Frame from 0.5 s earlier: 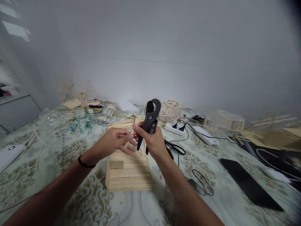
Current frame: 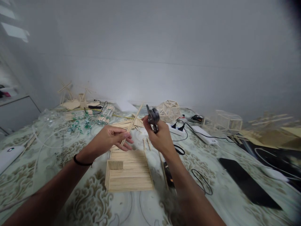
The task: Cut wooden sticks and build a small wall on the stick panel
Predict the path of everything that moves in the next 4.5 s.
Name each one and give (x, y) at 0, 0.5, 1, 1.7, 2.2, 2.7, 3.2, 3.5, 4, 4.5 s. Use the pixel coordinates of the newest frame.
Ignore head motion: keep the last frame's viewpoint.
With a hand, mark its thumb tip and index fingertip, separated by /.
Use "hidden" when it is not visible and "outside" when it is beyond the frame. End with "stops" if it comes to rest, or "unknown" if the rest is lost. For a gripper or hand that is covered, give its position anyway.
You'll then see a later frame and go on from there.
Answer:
black hand cutter: (153, 119) (141, 136) (140, 139) (143, 127) (132, 137) (132, 137) (156, 119) (160, 117) (142, 121) (145, 121)
thin wooden stick: (134, 122) (146, 128) (148, 130) (140, 122) (127, 136) (121, 147) (117, 149) (121, 139) (127, 139) (129, 137)
short wooden stick piece: (125, 139) (123, 152) (121, 154) hidden hidden hidden hidden (119, 128) hidden hidden
left hand: (131, 134)/(131, 142) (133, 145)/(132, 154) (133, 149)/(130, 158) (118, 145)/(115, 145) (122, 144)/(130, 124) (125, 147)/(133, 126) (130, 150)/(136, 137) (128, 138)/(127, 128) (132, 138)/(127, 140) (131, 136)/(132, 142)
right hand: (144, 123)/(143, 123) (143, 135)/(135, 127) (143, 137)/(138, 134) (142, 131)/(145, 132) (135, 142)/(133, 139) (134, 142)/(132, 139) (140, 122)/(137, 126) (141, 121)/(142, 128) (127, 131)/(132, 135) (129, 130)/(133, 134)

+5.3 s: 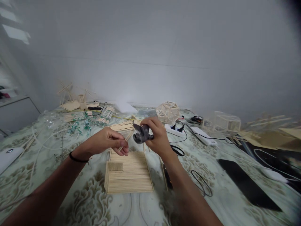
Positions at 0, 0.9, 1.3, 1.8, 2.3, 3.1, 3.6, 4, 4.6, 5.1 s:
black hand cutter: (143, 134) (137, 139) (146, 124) (147, 124) (146, 124) (146, 124) (147, 123) (145, 124) (149, 122) (151, 121)
thin wooden stick: hidden hidden hidden hidden hidden hidden hidden (124, 131) (130, 131) (136, 131)
left hand: (129, 143)/(127, 151) (128, 149)/(125, 156) (120, 140)/(117, 142) (114, 143)/(113, 144) (113, 140)/(112, 136) (111, 137)/(110, 133) (112, 138)/(112, 135) (118, 137)/(118, 137) (124, 141)/(125, 140) (130, 140)/(128, 140)
right hand: (146, 134)/(140, 128) (141, 138)/(139, 138) (143, 129)/(146, 134) (144, 127)/(149, 134) (142, 127)/(147, 134) (141, 127)/(146, 135) (142, 127)/(147, 135) (139, 128)/(145, 135) (136, 126)/(136, 128) (137, 125)/(139, 129)

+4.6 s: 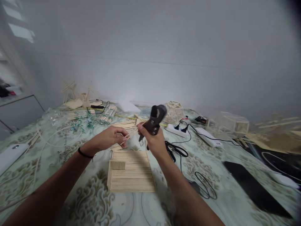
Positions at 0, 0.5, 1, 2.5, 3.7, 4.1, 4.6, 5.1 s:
black hand cutter: (154, 122) (156, 120) (155, 120) (156, 121) (153, 120) (152, 121) (147, 129) (142, 138)
thin wooden stick: (134, 131) (140, 131) (141, 129) (146, 123) (144, 123) (139, 121) (138, 119) (150, 127)
short wooden stick piece: (124, 136) (126, 136) (131, 139) (132, 140) (134, 138) (131, 137) (129, 141) (126, 151)
left hand: (127, 140)/(128, 140) (134, 139)/(131, 140) (135, 139)/(136, 141) (135, 139)/(135, 142) (136, 137)/(138, 139) (135, 134)/(134, 138) (133, 137)/(134, 142) (134, 147)/(134, 154)
right hand: (140, 125)/(140, 127) (142, 124)/(143, 128) (140, 126)/(139, 128) (140, 126)/(142, 129) (137, 127)/(139, 129) (140, 126)/(139, 128) (150, 132)/(144, 123) (145, 134)/(139, 127)

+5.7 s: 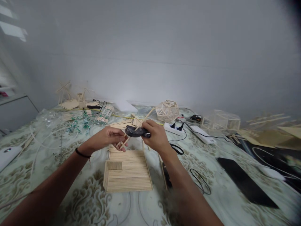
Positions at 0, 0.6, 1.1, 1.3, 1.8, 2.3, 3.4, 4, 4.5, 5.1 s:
black hand cutter: (138, 132) (137, 131) (129, 138) (129, 138) (148, 121) (153, 118) (143, 121) (141, 131) (137, 138) (139, 127)
thin wooden stick: (140, 124) (135, 125) (123, 142) (122, 142) (117, 147) (118, 141) (127, 136) (127, 138) (125, 144) hidden
short wooden stick piece: (123, 144) hidden hidden hidden hidden (117, 128) hidden hidden hidden (117, 143)
left hand: (125, 138)/(125, 142) (118, 142)/(116, 142) (122, 148)/(131, 129) (122, 149)/(131, 130) (124, 143)/(130, 129) (124, 137)/(122, 129) (130, 136)/(130, 140) (128, 142)/(129, 146) (127, 146)/(128, 151) (123, 140)/(122, 145)
right hand: (144, 133)/(141, 131) (140, 135)/(140, 134) (133, 141)/(130, 138) (131, 143)/(127, 138) (135, 125)/(135, 128) (137, 124)/(138, 128) (128, 128)/(132, 132) (143, 133)/(137, 126) (140, 134)/(133, 128) (141, 131)/(142, 134)

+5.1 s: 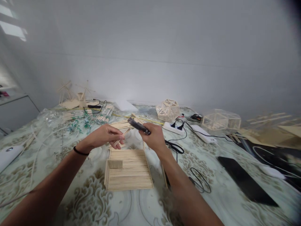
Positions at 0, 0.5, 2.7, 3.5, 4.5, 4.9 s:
black hand cutter: (140, 127) (147, 122) (138, 127) (134, 129) (152, 116) (133, 127)
thin wooden stick: hidden hidden hidden (118, 122) (127, 127) (130, 133)
right hand: (141, 131)/(143, 134) (142, 124)/(144, 131) (133, 132)/(138, 137) (132, 133)/(128, 129) (142, 124)/(142, 123) (129, 133)/(128, 133)

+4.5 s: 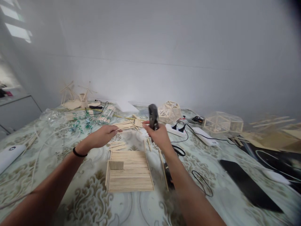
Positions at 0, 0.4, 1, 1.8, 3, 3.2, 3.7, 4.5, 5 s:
black hand cutter: (153, 118) (134, 128) (150, 120) (149, 120) (139, 135) (139, 135) (138, 132) (133, 135) (130, 140)
thin wooden stick: (128, 128) (132, 134) (138, 128) (139, 123) (148, 127) (148, 127) (143, 123) (131, 129) (126, 140)
left hand: (118, 131)/(121, 134) (121, 131)/(124, 135) (132, 139)/(135, 145) (131, 134)/(130, 141) (131, 139)/(129, 150) (131, 141)/(129, 149) (127, 137)/(128, 141) (122, 136)/(128, 126) (124, 154)/(134, 135)
right hand: (143, 126)/(143, 124) (131, 134)/(129, 135) (138, 125)/(139, 128) (138, 126)/(136, 130) (144, 135)/(137, 127) (142, 135)/(137, 128) (140, 135)/(140, 135) (135, 140)/(138, 139) (130, 144)/(130, 142)

